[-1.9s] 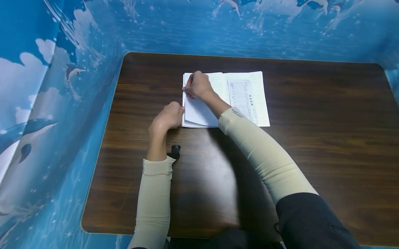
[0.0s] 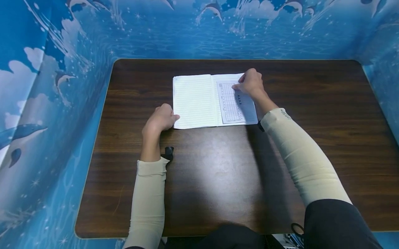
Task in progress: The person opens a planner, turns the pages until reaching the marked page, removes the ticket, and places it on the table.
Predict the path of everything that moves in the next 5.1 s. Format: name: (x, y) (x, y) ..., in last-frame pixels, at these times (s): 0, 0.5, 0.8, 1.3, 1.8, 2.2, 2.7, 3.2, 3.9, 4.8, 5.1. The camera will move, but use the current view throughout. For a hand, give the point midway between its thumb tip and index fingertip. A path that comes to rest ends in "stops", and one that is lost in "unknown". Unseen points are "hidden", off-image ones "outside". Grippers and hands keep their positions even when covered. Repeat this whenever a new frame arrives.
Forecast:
printed paper ticket: (233, 102) (233, 102) (232, 103) (231, 104) (231, 104) (234, 101) (247, 93) (271, 92) (277, 102) (281, 103) (281, 103)
right hand: (232, 84) (232, 86) (231, 86) (229, 85) (230, 84) (234, 80) (247, 71) (273, 72) (282, 85) (267, 80) (247, 85)

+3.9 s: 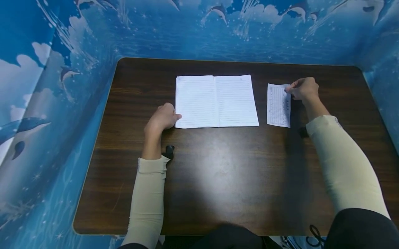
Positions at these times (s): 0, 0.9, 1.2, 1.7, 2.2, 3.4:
left hand: (172, 118) (172, 118) (172, 118) (171, 118) (173, 118) (184, 99)
right hand: (284, 89) (269, 83) (249, 87) (245, 93) stops

